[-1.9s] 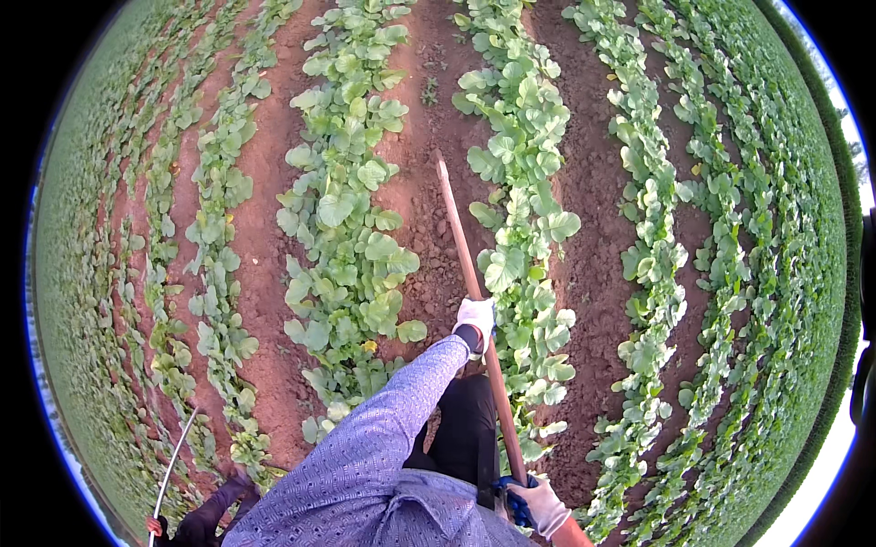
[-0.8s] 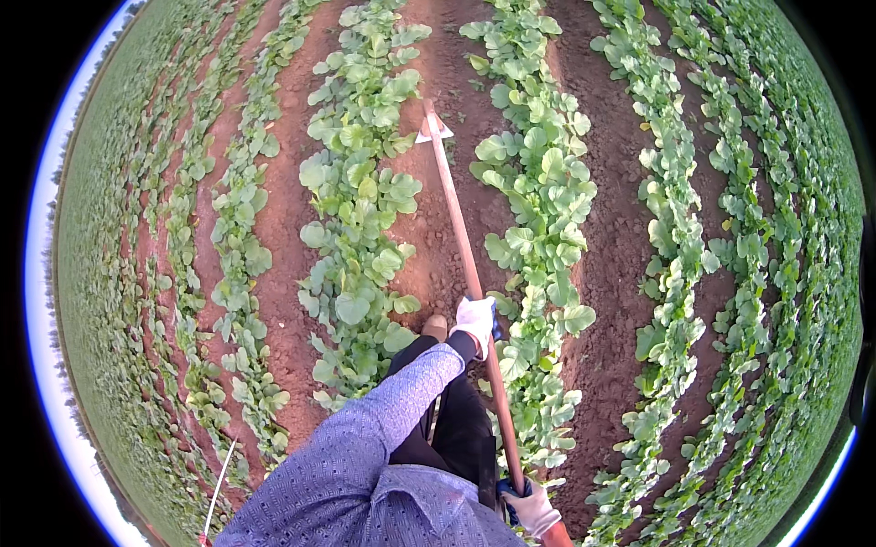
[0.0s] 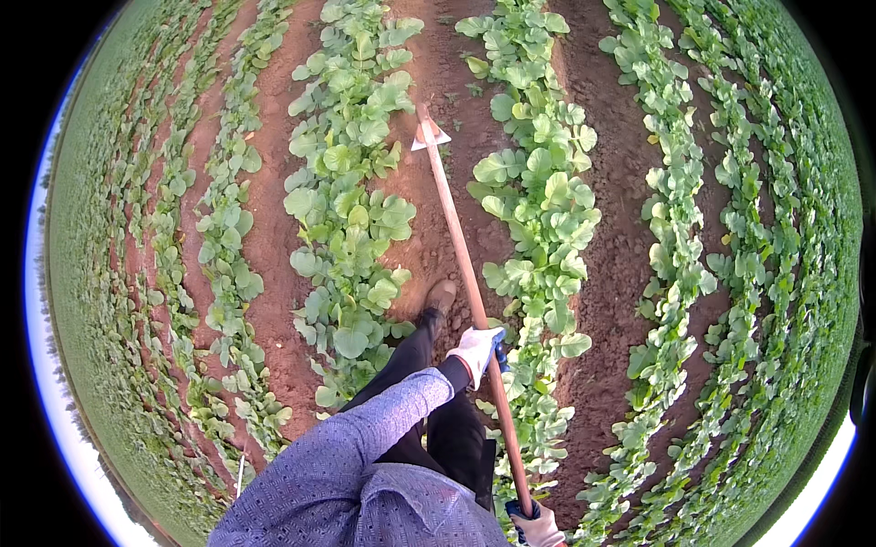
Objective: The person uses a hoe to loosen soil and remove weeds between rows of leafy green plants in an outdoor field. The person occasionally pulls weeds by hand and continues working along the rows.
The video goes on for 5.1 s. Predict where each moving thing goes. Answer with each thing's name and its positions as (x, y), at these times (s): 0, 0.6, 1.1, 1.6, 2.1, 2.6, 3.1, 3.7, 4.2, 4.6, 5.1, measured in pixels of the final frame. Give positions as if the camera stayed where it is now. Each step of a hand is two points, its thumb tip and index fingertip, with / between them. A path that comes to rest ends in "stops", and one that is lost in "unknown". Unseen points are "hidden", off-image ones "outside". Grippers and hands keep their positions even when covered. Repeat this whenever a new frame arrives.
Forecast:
wooden-handled hoe: (475, 301) (464, 297) (481, 359) (454, 251) (475, 206) (468, 157) (456, 184) (455, 192) (459, 175) hidden hidden
thin weed stalk: hidden hidden hidden hidden hidden hidden hidden hidden (382, 151) (392, 148) (405, 134)
left hand: (501, 328)/(497, 337) (466, 291)/(463, 301) (495, 364)/(491, 372) (476, 260)/(472, 269) (495, 223)/(494, 232) (482, 154)/(482, 163) (478, 190)/(470, 197) (488, 229)/(491, 234) (501, 233)/(508, 230) unknown
right hand: (512, 513)/(515, 507) (459, 478)/(472, 474) outside (497, 518)/(505, 511) (499, 463)/(512, 460) (504, 371)/(517, 374) (532, 417)/(528, 413) (420, 166)/(432, 158) (385, 150)/(391, 153) (400, 158)/(411, 156) (391, 163)/(397, 167)

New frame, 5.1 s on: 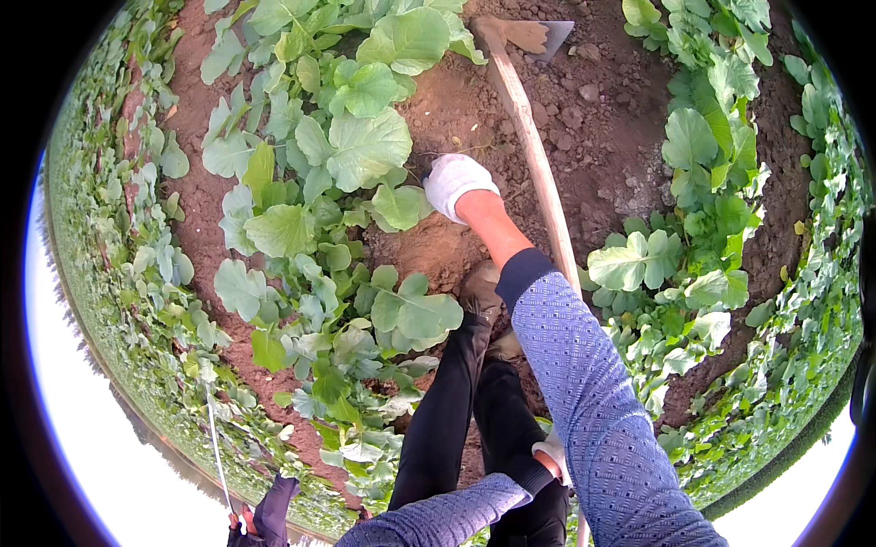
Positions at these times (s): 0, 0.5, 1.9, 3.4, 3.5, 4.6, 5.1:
wooden-handled hoe: hidden hidden (582, 263) (638, 228) (658, 195) (830, 187) (814, 117)
right hand: (435, 179)/(445, 182) (415, 178)/(427, 171) (490, 234)/(498, 233) outside outside unknown

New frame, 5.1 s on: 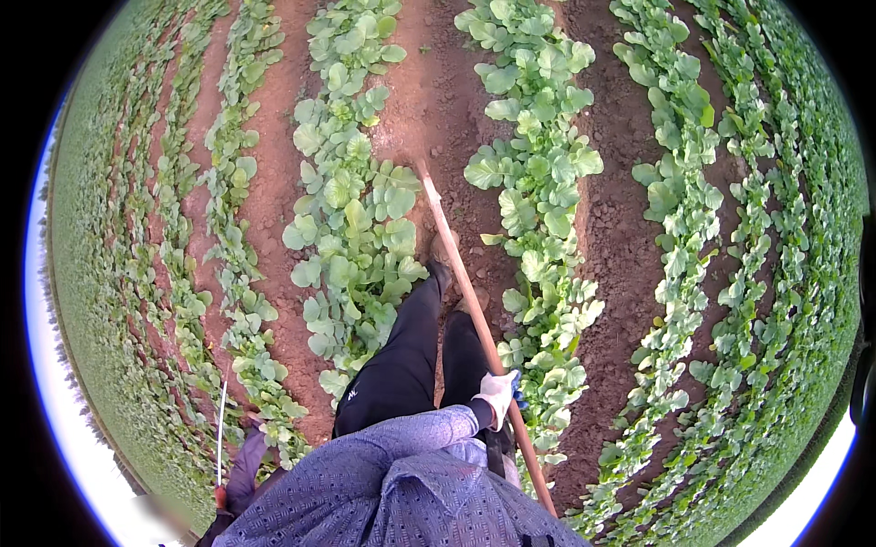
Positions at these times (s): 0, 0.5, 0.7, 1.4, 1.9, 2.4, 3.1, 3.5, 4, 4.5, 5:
wooden-handled hoe: (483, 328) (497, 233) (485, 186) (476, 159) (476, 151) (484, 174) (491, 116) (493, 64) (465, 22) (461, 24) (456, 35)
left hand: (522, 367)/(516, 375) (517, 251)/(517, 261) (504, 178)/(502, 192) (499, 174)/(495, 183) (501, 165)/(499, 174) (516, 202)/(514, 214) (514, 138)/(511, 149) (510, 90)/(509, 95) (480, 43)/(477, 45) (478, 25)/(481, 29) (476, 33)/(483, 37)
right hand: (521, 488)/(525, 484) (534, 478)/(537, 474) (521, 433)/(526, 432) (513, 402)/(520, 396) (514, 360)/(533, 359) (535, 446)/(560, 435) (527, 346)/(554, 341) (543, 282)/(562, 281) (505, 109)/(524, 125) (557, 66)/(571, 94) (482, 31)/(487, 35)

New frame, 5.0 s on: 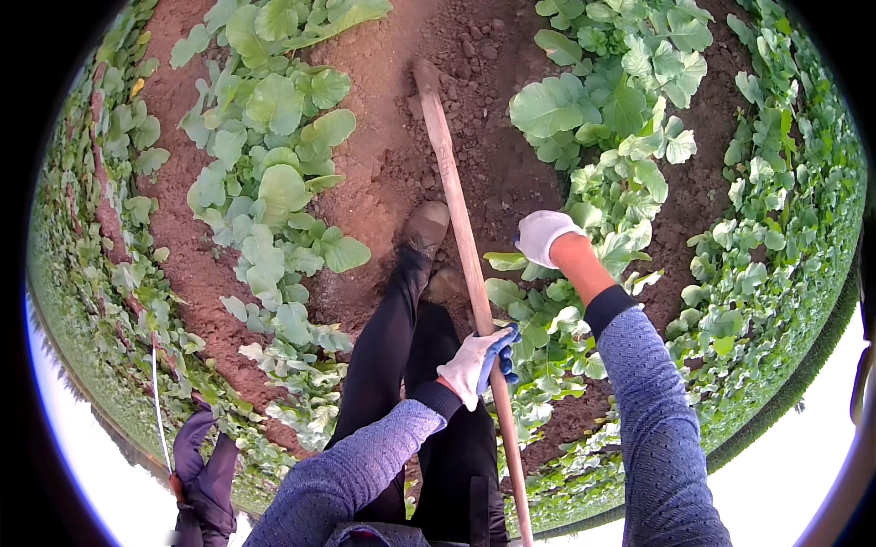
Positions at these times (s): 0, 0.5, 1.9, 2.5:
wooden-handled hoe: (476, 287) (480, 263) (459, 282) outside
left hand: (513, 332)/(520, 339) (520, 337)/(523, 346) (503, 358)/(507, 369) outside
right hand: (526, 236)/(530, 232) (474, 155)/(476, 151) (515, 534)/(526, 518) (455, 261)/(472, 278)

